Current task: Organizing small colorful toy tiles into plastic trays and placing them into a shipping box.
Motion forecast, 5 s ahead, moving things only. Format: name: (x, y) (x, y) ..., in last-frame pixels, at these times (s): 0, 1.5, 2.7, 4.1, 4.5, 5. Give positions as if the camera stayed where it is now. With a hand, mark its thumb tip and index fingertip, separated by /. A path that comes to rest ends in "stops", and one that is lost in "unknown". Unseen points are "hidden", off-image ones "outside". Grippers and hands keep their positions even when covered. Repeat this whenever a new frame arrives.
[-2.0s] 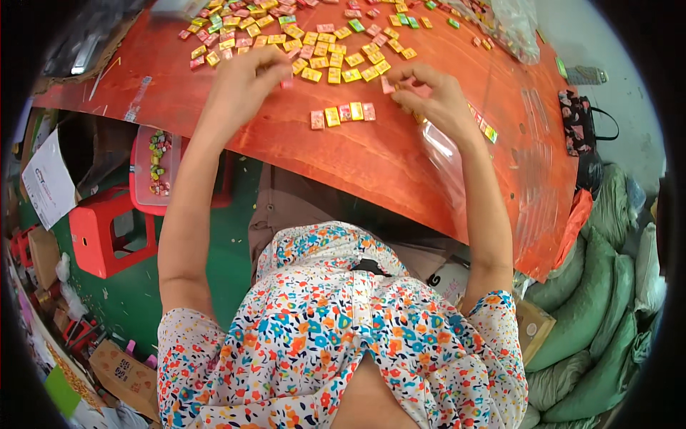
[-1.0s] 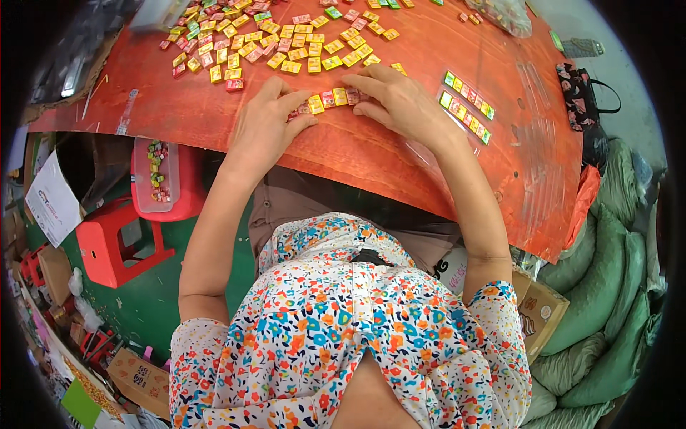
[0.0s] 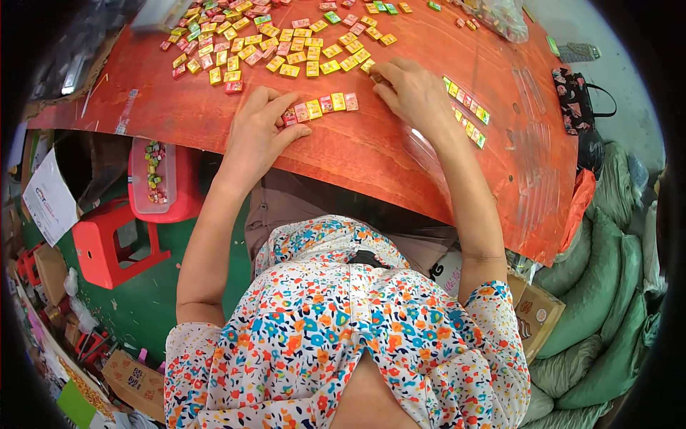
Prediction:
row of pink and yellow tiles: (325, 105) (328, 106) (445, 133) (458, 130) stops
left hand: (303, 129)/(295, 96) (308, 127)/(300, 96) (416, 169)/(438, 112) (277, 78)/(240, 41) (258, 83)/(249, 54) (248, 79)/(247, 75)
right hand: (380, 84)/(379, 72) (354, 110)/(348, 89) (429, 156)/(450, 126) (311, 55)/(313, 34) outside (353, 19)/(348, 7)

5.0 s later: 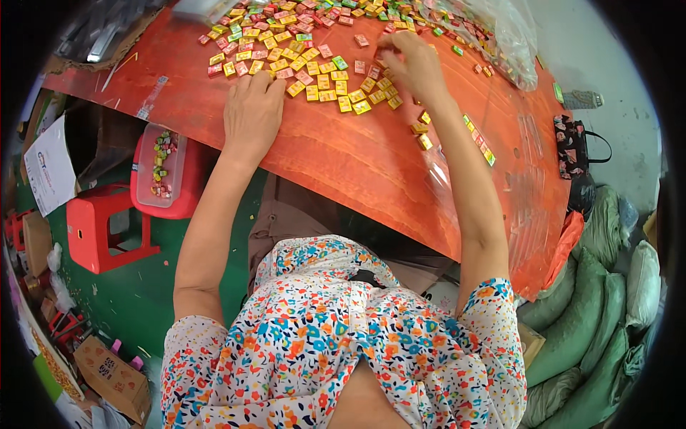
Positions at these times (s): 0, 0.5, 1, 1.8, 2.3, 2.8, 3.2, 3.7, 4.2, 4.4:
pink toy tile: hidden hidden hidden (356, 68) (371, 71) (373, 145) stops
left hand: (278, 91)/(278, 88) (301, 111)/(293, 102) (336, 163)/(326, 138) (345, 86)/(334, 76) (342, 61)/(344, 51) (331, 135)/(338, 113) (370, 66)/(366, 64) (340, 17)/(343, 17) (387, 14)/(380, 10) (389, 18)/(393, 14)
right hand: (383, 52)/(380, 39) (355, 114)/(360, 100) (363, 150)/(356, 131) (368, 83)/(369, 68) (372, 90)/(368, 71) (384, 120)/(383, 102) (387, 40)/(384, 30) (377, 46)/(380, 37) (374, 59)/(379, 48) (378, 53)/(381, 40)

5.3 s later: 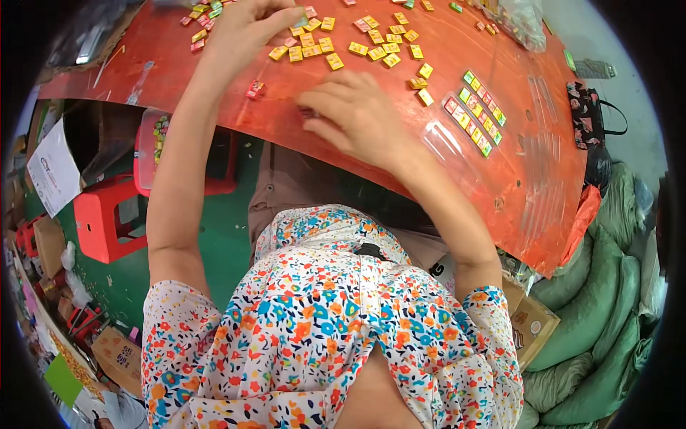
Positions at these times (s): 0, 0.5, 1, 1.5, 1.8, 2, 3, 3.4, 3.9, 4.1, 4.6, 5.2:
clear plastic tray: (448, 152) (448, 152) (448, 152) (448, 152) (448, 152) (448, 152) (448, 152) (448, 152) (448, 152) (446, 152) (443, 152) (456, 126)
red toy tile: (340, 108) (340, 108) (340, 108) (341, 109) (340, 108) (338, 106) (446, 150) (444, 152) (443, 151) (442, 151) (441, 151) (454, 125)
pink toy tile: (328, 106) (328, 106) (328, 106) (328, 106) (328, 106) (328, 106) (442, 144) (438, 145) (436, 144) (436, 143) (434, 143) (447, 118)
yellow toy tile: (352, 102) (352, 102) (352, 102) (352, 102) (352, 102) (352, 102) (454, 156) (448, 159) (446, 158) (445, 157) (444, 157) (456, 132)
pink toy tile: (366, 102) (366, 102) (366, 102) (366, 102) (366, 102) (366, 102) (366, 102) (366, 102) (417, 134) (433, 145) (464, 170) (476, 146)
green toy tile: (314, 109) (314, 109) (314, 109) (314, 109) (314, 109) (314, 109) (314, 109) (314, 109) (375, 121) (394, 126) (433, 138) (451, 112)
green toy tile: (300, 21) (347, 88) (367, 94) (382, 99) (375, 103) (375, 104) (375, 104) (375, 104) (416, 134) (430, 146) (459, 172) (472, 150)
red toy tile: (308, 112) (304, 110) (301, 109) (300, 110) (299, 110) (298, 110) hidden hidden hidden hidden (423, 127) (439, 102)
left hand: (299, 11)/(294, 16) (342, 76)/(344, 69) (317, 119)/(302, 83) (352, 119)/(347, 86) (347, 122)/(344, 88) (305, 121)/(292, 78) (433, 144)/(435, 131) (417, 166)/(442, 125) (414, 202)/(450, 145) (413, 196)/(448, 141) (417, 130)/(411, 118) (436, 103)/(427, 84)
right hand: (312, 122)/(305, 100) (350, 103)/(344, 64) (382, 94)/(383, 83) (383, 111)/(378, 86) (380, 115)/(378, 88) (380, 120)/(376, 84) (449, 165)/(459, 148) (448, 177)/(467, 155) (422, 187)/(454, 150) (419, 182)/(449, 145) (459, 174)/(468, 163) (473, 149)/(483, 144)

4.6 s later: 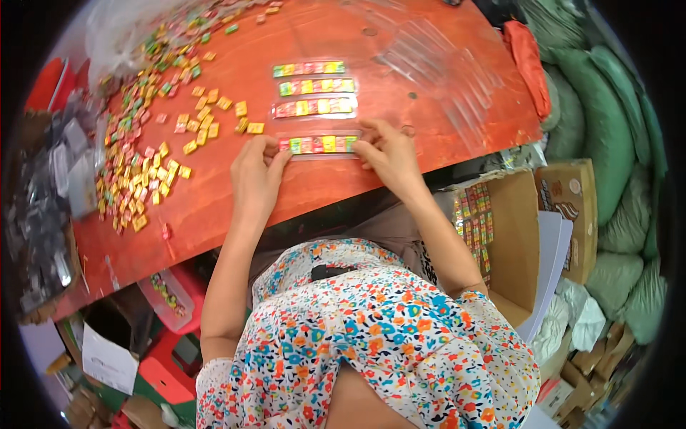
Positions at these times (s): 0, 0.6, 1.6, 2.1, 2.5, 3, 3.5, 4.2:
clear tray of tiles with green ends: (309, 69) (309, 69) (305, 77) (382, 125) (493, 236) (470, 262) hidden hidden
clear tray of colorful tiles: (317, 87) (317, 87) (307, 73) (386, 123) (494, 235) (470, 261) hidden hidden
clear plastic tray: (314, 107) (314, 107) (308, 70) (394, 123) (495, 235) (472, 260) hidden hidden
clear plastic tray: (318, 145) (313, 114) (304, 68) (375, 114) (493, 233) (470, 259) (469, 257) hidden
red toy tile: (317, 145) (311, 114) hidden hidden hidden hidden hidden hidden
pink toy tile: (307, 145) (301, 114) hidden hidden hidden hidden hidden hidden
yellow toy tile: (329, 144) (322, 114) hidden hidden hidden hidden hidden hidden
pink toy tile: (340, 144) (332, 115) hidden hidden hidden hidden hidden hidden
green toy tile: (296, 146) (289, 113) hidden hidden hidden hidden hidden hidden
green toy tile: (350, 144) (344, 116) hidden hidden hidden hidden hidden hidden
red toy tile: (284, 146) (279, 113) hidden hidden hidden hidden hidden hidden
left hand: (284, 152)/(272, 147) (281, 115)/(264, 108) (270, 70)/(256, 74) (345, 100)/(342, 97) (435, 179)/(451, 153) (409, 175)/(421, 150) (411, 176)/(420, 151) (430, 191)/(431, 167)
right hand: (355, 143)/(357, 125) (345, 112)/(357, 97) (330, 70)/(343, 70) (400, 129)/(401, 121) (500, 251)/(498, 245) (475, 270)/(474, 269) (467, 269)/(470, 262) (477, 259)/(479, 256)

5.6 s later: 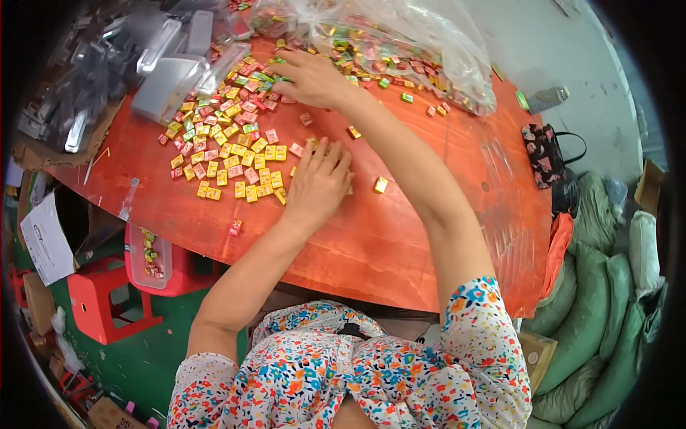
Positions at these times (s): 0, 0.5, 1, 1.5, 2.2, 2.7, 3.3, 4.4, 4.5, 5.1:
yellow toy tile: hidden hidden hidden hidden (331, 240) (334, 235) (322, 236) hidden hidden (316, 233)
red toy tile: hidden hidden hidden (343, 242) (343, 242) (343, 242) (333, 240) hidden hidden (331, 232)
green and blue toy tile: hidden hidden (341, 215) (341, 215) (341, 215) (341, 215) (338, 226) (341, 231) stops
pink toy tile: hidden hidden hidden hidden hidden hidden hidden (367, 190) (367, 190) (367, 211)
pink toy tile: hidden hidden hidden hidden hidden hidden hidden (338, 176) (338, 176) (325, 212)
left hand: (348, 174)/(344, 153) (326, 155)/(318, 137) (340, 165)/(338, 142) (343, 247)/(350, 207) (339, 253)/(325, 236) (345, 247)/(324, 239) (334, 245)/(321, 225) (343, 242)/(333, 231) (341, 242)/(332, 230) (336, 175)/(339, 164)
right hand: (273, 89)/(269, 66) (351, 143)/(342, 127) (396, 250)/(391, 206) (372, 255)/(366, 216) (367, 244)/(370, 228) (370, 214)/(368, 196) (358, 230)/(343, 219) (360, 222)/(355, 203) (360, 227)/(355, 208) (371, 215)/(363, 200)

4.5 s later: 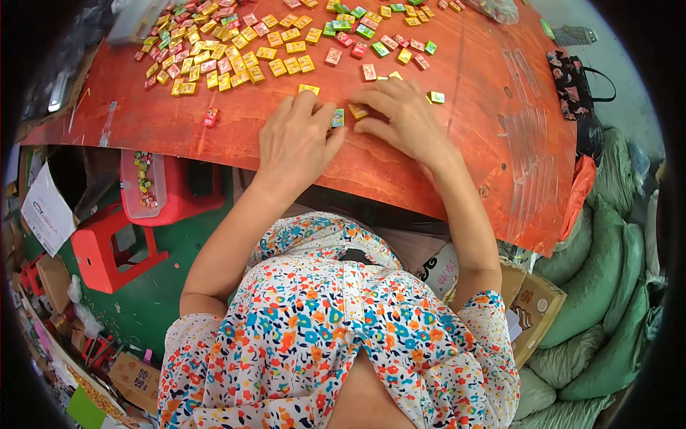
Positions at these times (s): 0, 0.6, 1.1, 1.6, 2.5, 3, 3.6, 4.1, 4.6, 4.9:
yellow toy tile: (358, 110) (357, 114) (357, 115) (355, 116) (355, 116) (346, 116) stops
pink toy tile: (369, 72) (369, 95) (370, 115) (368, 117) (368, 117) (359, 117) stops
pink toy tile: (333, 56) (318, 94) (305, 130) (304, 129) (302, 128) (303, 129) (294, 132) stops
empty clear plastic trays: hidden hidden hidden hidden hidden (533, 133) (515, 128) (482, 128) (462, 131) (462, 131)
left hand: (339, 131)/(327, 116) (333, 59)/(337, 49) (309, 138)/(310, 116) (354, 134)/(344, 101) (306, 146)/(294, 110) (317, 141)/(315, 107) (306, 140)/(301, 105) (308, 142)/(301, 106) stops
right hand: (362, 115)/(356, 92) (376, 103)/(366, 85) (371, 127)/(362, 101) (403, 145)/(404, 118) (388, 110)/(379, 90) (371, 129)/(367, 104) (509, 119)/(528, 119) (480, 125)/(499, 118) (518, 111)/(529, 109) (502, 87)/(508, 80)

